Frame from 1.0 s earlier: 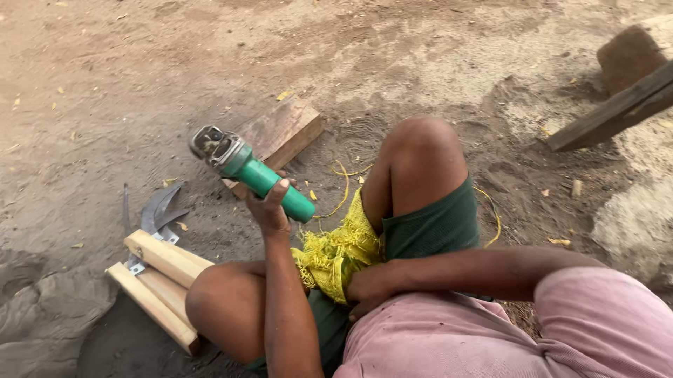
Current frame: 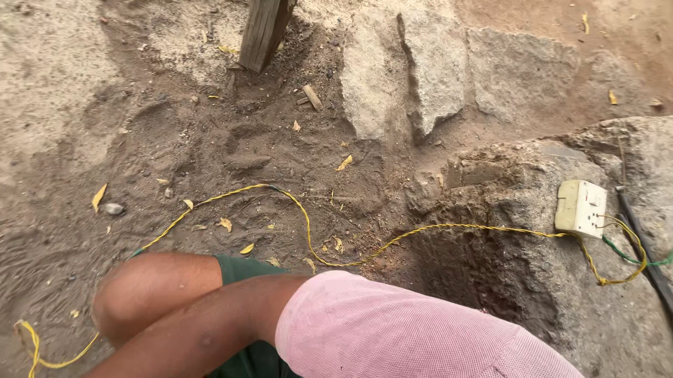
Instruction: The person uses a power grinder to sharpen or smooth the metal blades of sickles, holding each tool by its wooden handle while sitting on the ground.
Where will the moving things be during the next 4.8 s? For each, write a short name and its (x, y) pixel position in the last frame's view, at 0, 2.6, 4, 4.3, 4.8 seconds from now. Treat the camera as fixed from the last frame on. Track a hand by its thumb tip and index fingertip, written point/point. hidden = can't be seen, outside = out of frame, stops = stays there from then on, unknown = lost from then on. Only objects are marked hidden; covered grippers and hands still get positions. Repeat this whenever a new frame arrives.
green angle grinder: hidden (97, 149) outside outside outside
right hand: (22, 367)/(23, 347) (70, 147)/(48, 133) outside outside outside

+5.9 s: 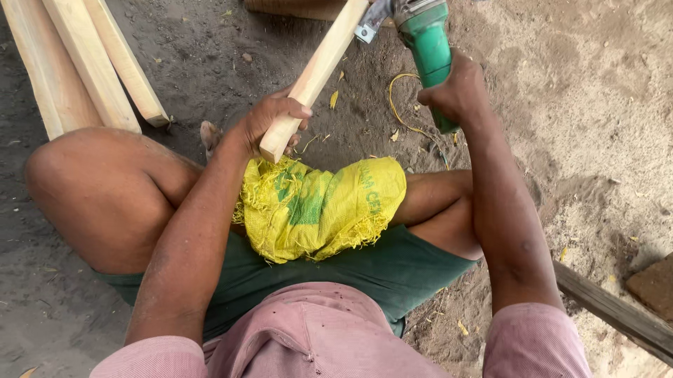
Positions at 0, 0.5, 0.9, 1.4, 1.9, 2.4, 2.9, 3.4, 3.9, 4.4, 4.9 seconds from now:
green angle grinder: (431, 55) (420, 49) (404, 63) (410, 45) (405, 46) (429, 49) (427, 54) (426, 41) (432, 48) (452, 53) (466, 54)
sickle with wooden handle: (321, 68) (313, 69) (312, 84) (314, 87) (322, 76) (317, 80) (313, 96) (317, 118) (333, 149) (343, 136) (343, 140)
left hand: (305, 114)/(308, 94) (299, 120)/(299, 95) (300, 142)/(294, 86) (300, 148)/(301, 90) (311, 145)/(302, 79) (314, 132)/(301, 87) (315, 117)/(308, 97) (328, 157)/(307, 129) (351, 196)/(328, 158) (364, 188)/(328, 157) (365, 188)/(326, 148)
right hand: (421, 103)/(440, 69) (418, 91)/(435, 55) (407, 107)/(428, 71) (407, 95)/(428, 68) (407, 89)/(425, 50) (419, 90)/(440, 57) (416, 91)/(433, 58) (415, 74)/(434, 20) (425, 89)/(444, 31) (443, 81)/(461, 38) (452, 78)/(469, 37)

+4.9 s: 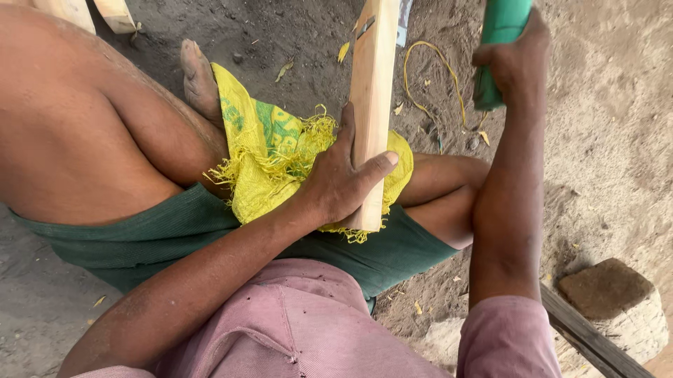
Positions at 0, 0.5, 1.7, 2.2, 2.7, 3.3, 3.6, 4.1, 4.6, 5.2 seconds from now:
green angle grinder: (503, 34) (504, 44) (452, 40) (462, 5) (431, 1) outside outside (496, 54) (487, 31) (464, 9)
sickle with wooden handle: (373, 94) (378, 98) (345, 52) (347, 54) (349, 51) (350, 52) (354, 51) (355, 51) (354, 53) (355, 28)
left hand: (393, 158)/(343, 99) (394, 158)/(346, 101) (341, 92)/(329, 91) (340, 132)/(326, 72) (340, 141)/(327, 54) (341, 141)/(319, 55) (338, 146)/(318, 54) (338, 146)/(322, 55) (336, 145)/(322, 53) (352, 93)/(331, 61)
right hand: (481, 56)/(511, 15) (478, 64)/(506, 29) (443, 87)/(461, 40) (438, 62)/(486, 2) (430, 61)/outside (446, 43)/outside (472, 28)/outside (488, 34)/(505, 22) (465, 32)/(506, 9) (451, 63)/(475, 15)

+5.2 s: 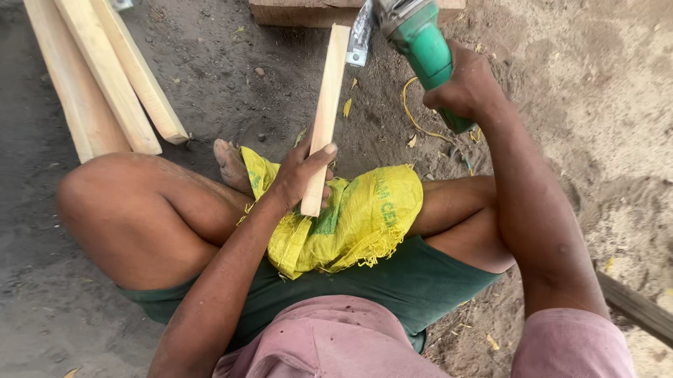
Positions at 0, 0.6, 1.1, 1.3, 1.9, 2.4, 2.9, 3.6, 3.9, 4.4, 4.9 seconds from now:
green angle grinder: (426, 55) (406, 70) (401, 62) (400, 52) (404, 54) (382, 64) (446, 84) (424, 69) (452, 53) (434, 69) (416, 63)
sickle with wooden handle: (328, 105) (326, 115) (325, 115) (325, 122) (330, 131) (320, 143) (336, 142) (334, 147) (335, 145) (336, 140) (325, 138)
left hand: (332, 152)/(323, 131) (324, 136)/(331, 149) (329, 137)/(334, 149) (333, 146)/(336, 156) (346, 158)/(344, 155) (346, 208)/(322, 157) (361, 215)/(313, 158) (358, 211)/(315, 152) (364, 201)/(319, 153) (356, 194)/(326, 143) (348, 195)/(331, 146)
right hand: (430, 98)/(440, 54) (416, 116)/(421, 81) (412, 108)/(415, 65) (405, 95)/(412, 46) (405, 91)/(419, 46) (392, 103)/(404, 47) (429, 71)/(442, 52) (420, 84)/(433, 55) (440, 68)/(459, 27) (433, 109)/(433, 62) (424, 111)/(427, 67)

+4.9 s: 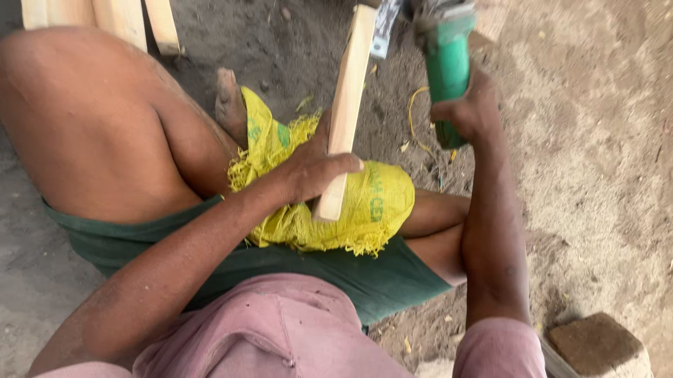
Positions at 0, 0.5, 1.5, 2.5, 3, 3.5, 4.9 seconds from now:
green angle grinder: (447, 65) (445, 38) (482, 44) (458, 43) (445, 60) (472, 57) (450, 69)
sickle with wooden handle: (348, 97) (346, 95) outside outside outside (327, 3) outside
left hand: (356, 167)/(343, 108) (357, 170)/(331, 115) outside outside outside outside outside
right hand: (435, 114)/(451, 73) (428, 88)/(452, 49) (454, 78)/(478, 52) (441, 90)/(468, 52) (430, 106)/(457, 74) (445, 99)/(470, 76) (432, 111)/(456, 87)

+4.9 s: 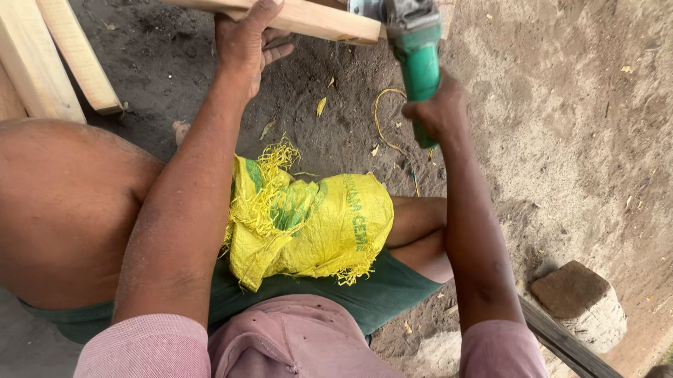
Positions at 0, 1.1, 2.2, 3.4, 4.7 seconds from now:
green angle grinder: (419, 65) (434, 25) (431, 44) (415, 32) (416, 22)
sickle with wooden handle: (294, 16) (277, 7) outside outside outside
left hand: (275, 11)/(257, 1) outside outside outside outside
right hand: (410, 110)/(428, 80) (414, 73)/(434, 48) (417, 80)/(440, 49) (413, 75)/(436, 40) (410, 69)/(428, 43)

